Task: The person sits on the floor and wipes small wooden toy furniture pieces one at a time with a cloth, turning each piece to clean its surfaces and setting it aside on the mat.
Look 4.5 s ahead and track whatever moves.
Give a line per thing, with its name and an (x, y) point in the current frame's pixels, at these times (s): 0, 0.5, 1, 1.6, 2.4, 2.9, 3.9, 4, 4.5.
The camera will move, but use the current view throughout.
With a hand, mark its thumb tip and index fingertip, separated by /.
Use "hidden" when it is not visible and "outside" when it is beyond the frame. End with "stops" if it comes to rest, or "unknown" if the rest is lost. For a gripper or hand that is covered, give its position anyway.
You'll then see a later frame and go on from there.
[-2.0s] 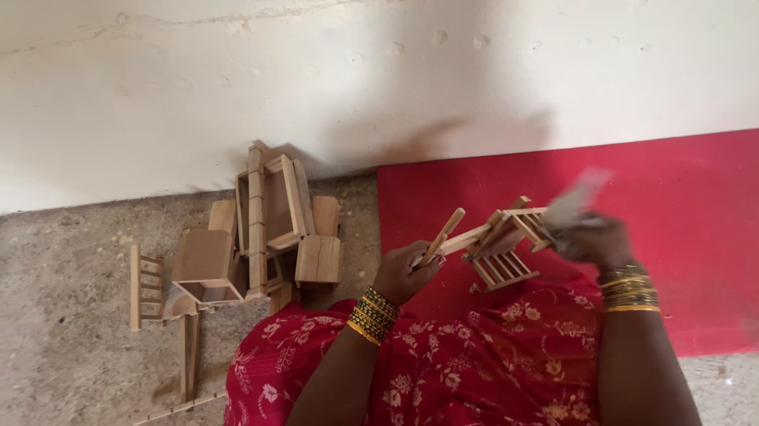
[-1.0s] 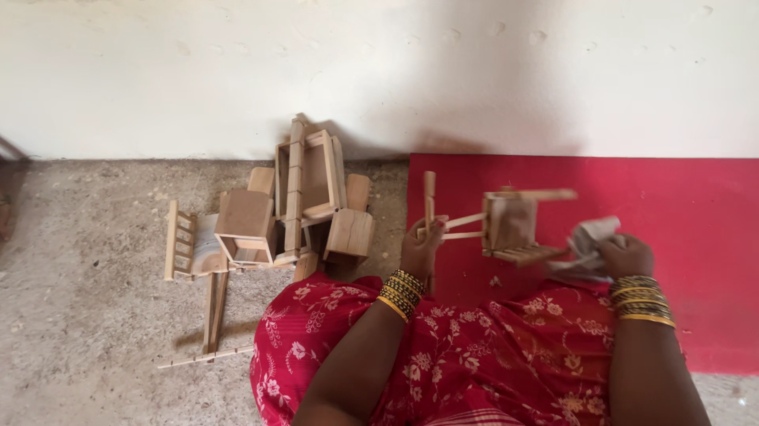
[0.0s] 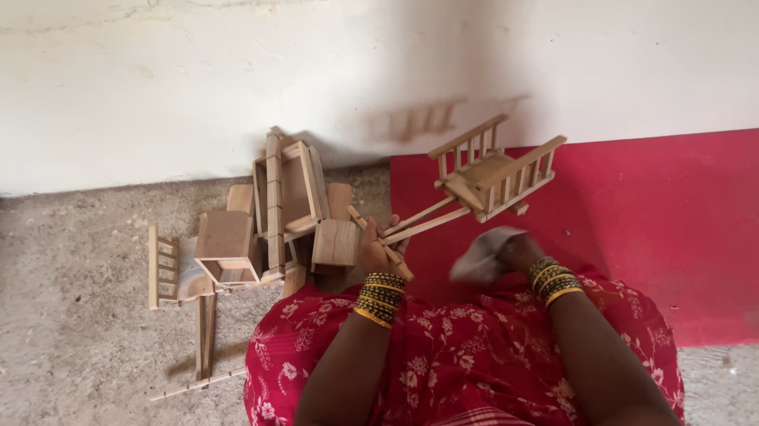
grey wiping cloth: (484, 254) (461, 267) (461, 267) (461, 267) (461, 267) (461, 267) (452, 260) (453, 261) (458, 244)
wooden toy cart with railed sides: (489, 181) (511, 211) (642, 212) (695, 233) (703, 247) (698, 253) stops
long segmented wooden stick: (275, 202) (275, 202) (275, 202) (275, 202) (275, 202) (275, 202) (272, 187) (271, 187) (271, 175)
left hand: (367, 219)/(379, 231) (369, 210)/(376, 224) (389, 221)/(400, 226) (396, 224)/(402, 222) (397, 226)/(402, 225) (401, 223)/(406, 222) (287, 232)/(263, 229) (292, 239)/(272, 235) (298, 225)/(275, 228)
right hand: (484, 252)/(486, 247) (597, 200)/(577, 199) (706, 216)/(688, 222) outside/(750, 243) (703, 253)/(710, 249) (643, 215)/(655, 204) (444, 281)/(457, 256) (446, 281)/(451, 263) (472, 246)/(463, 238)

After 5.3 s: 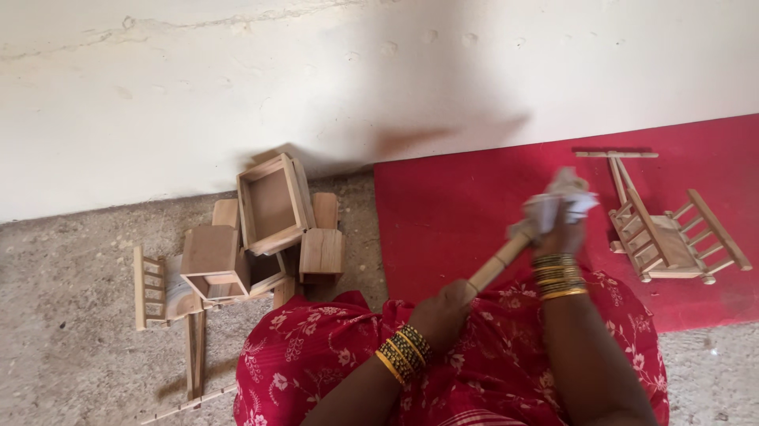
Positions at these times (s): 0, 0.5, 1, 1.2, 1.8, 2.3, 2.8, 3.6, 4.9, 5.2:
grey wiping cloth: (555, 209) (446, 252) (593, 252) (600, 230) (620, 248) (596, 229) (558, 219) (476, 221) (508, 269) (508, 265)
long segmented wooden stick: (516, 243) (482, 202) (601, 211) (587, 213) (568, 223) stops
shallow wooden tray: (272, 204) (272, 204) (272, 204) (272, 204) (272, 204) (271, 201) (246, 186) (432, 252) (457, 266) (447, 252)
left hand: (466, 307)/(459, 297) (451, 295)/(436, 275) (436, 289)/(425, 261) (421, 281)/(409, 256) (336, 243)/(303, 228) (303, 223)/(296, 217) (261, 227)/(271, 221) (380, 238)/(399, 236) (417, 280)/(415, 295) (395, 257)/(376, 236)
right hand: (569, 191)/(558, 190) (434, 247)/(440, 236) (581, 247)/(599, 243) (582, 233)/(601, 231) (603, 234)/(620, 233) (595, 218)/(608, 213) (559, 209)/(572, 207) (470, 235)/(456, 238) (501, 227)/(483, 214) (524, 221)/(513, 213)

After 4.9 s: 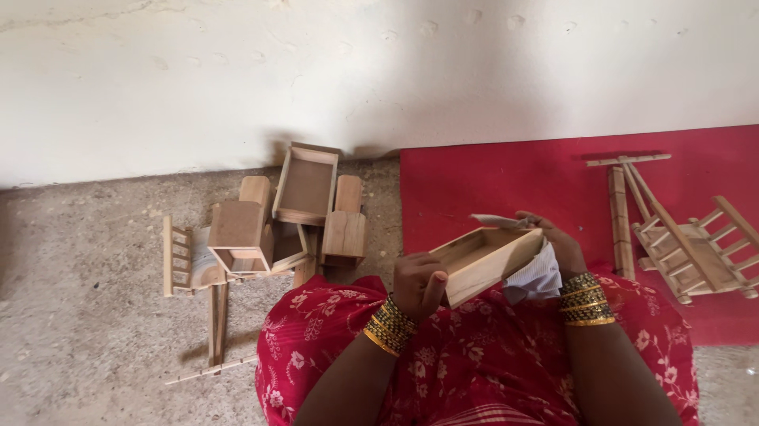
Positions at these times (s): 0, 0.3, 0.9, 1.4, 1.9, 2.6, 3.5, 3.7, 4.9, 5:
grey wiping cloth: (534, 267) (535, 264) (466, 259) (476, 257) (486, 244) (475, 256) (449, 272) (445, 272) (583, 255) (582, 252)
shallow wooden tray: (484, 260) (473, 245) (478, 271) (479, 275) (477, 266) (488, 271) (475, 263) (471, 260) (611, 202) (610, 201)
left hand: (441, 271)/(437, 286) (418, 246)/(399, 223) (443, 244)/(438, 225) (460, 264)/(456, 244) (440, 260)/(436, 243) (447, 251)/(443, 243) (439, 247)/(434, 242) (428, 238)/(425, 235) (385, 224)/(350, 206) (373, 229)/(321, 203)
right hand: (530, 223)/(512, 209) (556, 219)/(545, 210) (447, 284)/(439, 269) (462, 284)/(460, 270) (479, 269)/(475, 260) (461, 279)/(451, 264) (452, 296)/(443, 289) (459, 291)/(452, 289) (579, 224)/(596, 227) (577, 221)/(594, 226)

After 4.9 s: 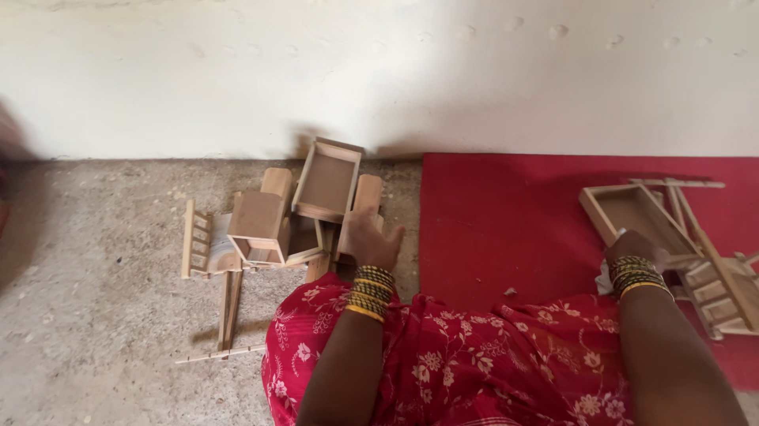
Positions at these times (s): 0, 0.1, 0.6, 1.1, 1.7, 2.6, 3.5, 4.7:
grey wiping cloth: (605, 277) (604, 274) (594, 253) (481, 253) (454, 259) (474, 290) (472, 239) (474, 263)
wooden toy tractor: (363, 215) (363, 215) (377, 222) (459, 244) (454, 248) (453, 250) (473, 252) (461, 272)
left hand: (403, 226)/(370, 205) (390, 231)/(341, 200) (389, 240)/(348, 210) (447, 252)/(423, 219) (443, 250)/(412, 229) (454, 237)/(418, 216) (460, 285)/(454, 222) (439, 285)/(432, 243)
right hand: (604, 244)/(622, 250) (602, 241)/(619, 248) (598, 226)/(621, 231) (487, 254)/(486, 247) (449, 280)/(447, 276) (464, 276)/(468, 265) (477, 252)/(473, 243) (476, 268)/(465, 262)

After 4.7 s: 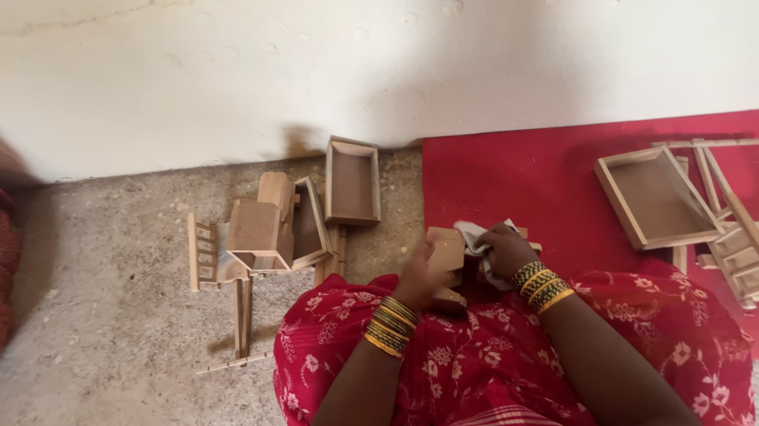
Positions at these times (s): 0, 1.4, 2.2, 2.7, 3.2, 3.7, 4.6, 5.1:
grey wiping cloth: (484, 246) (490, 244) (489, 242) (428, 276) (494, 246) (508, 251) (567, 245) (623, 227)
wooden toy tractor: (468, 263) (466, 265) (466, 265) (479, 254) (469, 263) (469, 254) (484, 246) (528, 213)
left hand: (449, 274)/(438, 231) (302, 216)/(335, 197) (333, 226)/(295, 215) (415, 225)/(422, 231) (446, 244)/(443, 254) (435, 235)/(440, 256) (420, 232)/(434, 239) (426, 231)/(439, 221)
right hand: (486, 251)/(475, 246) (494, 244)/(483, 237) (495, 243)/(483, 237) (432, 288)/(422, 273) (505, 255)/(513, 222) (529, 255)/(530, 250) (554, 219)/(554, 219) (611, 198)/(617, 203)

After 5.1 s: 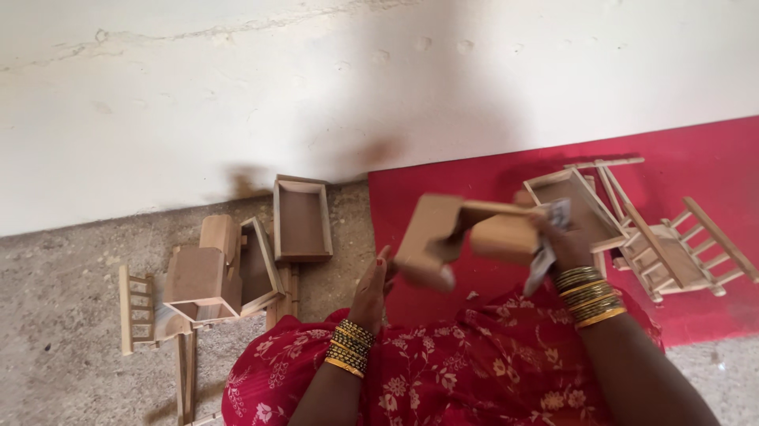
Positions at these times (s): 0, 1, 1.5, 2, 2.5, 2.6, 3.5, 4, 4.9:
grey wiping cloth: (548, 243) (578, 242) (584, 224) (431, 246) (422, 253) (428, 247) (430, 268) (433, 254) (439, 230)
wooden toy tractor: (467, 237) (575, 176) stops
shallow wooden tray: (302, 219) (304, 220) (332, 221) (424, 255) (427, 259) (433, 259) (420, 262) (447, 246) (418, 274)
left hand: (376, 262)/(388, 252) (300, 239)/(309, 259) (305, 229)/(293, 233) (399, 244)/(379, 239) (407, 250)/(385, 240) (412, 253)/(388, 241) (404, 255)/(406, 242) (382, 246)/(409, 260) (387, 256)/(405, 271)
right hand: (535, 217)/(541, 221) (586, 210)/(599, 222) (596, 188)/(591, 198) (415, 264)/(414, 250) (421, 274)/(418, 263) (418, 270)/(413, 259) (427, 278)/(427, 262) (485, 243)/(497, 218) (440, 232)/(428, 245)

